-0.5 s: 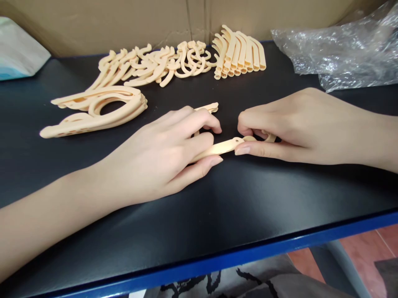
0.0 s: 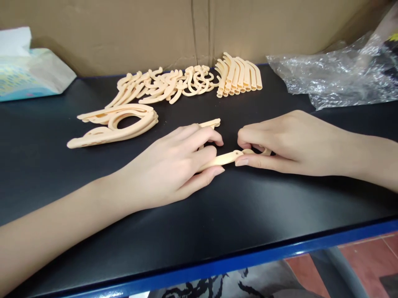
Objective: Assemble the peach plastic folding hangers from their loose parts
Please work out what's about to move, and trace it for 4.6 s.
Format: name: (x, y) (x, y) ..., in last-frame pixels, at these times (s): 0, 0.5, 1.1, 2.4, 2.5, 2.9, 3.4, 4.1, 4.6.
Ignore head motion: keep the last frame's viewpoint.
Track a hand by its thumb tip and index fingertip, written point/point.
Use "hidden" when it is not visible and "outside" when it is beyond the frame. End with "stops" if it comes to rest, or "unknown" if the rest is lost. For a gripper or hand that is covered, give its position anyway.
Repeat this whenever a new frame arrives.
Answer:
left hand: (218, 171)/(207, 171) (219, 170)/(207, 169) (219, 171)/(210, 168) (217, 168)/(213, 163) (217, 168)/(214, 163) (218, 169)/(212, 165) stops

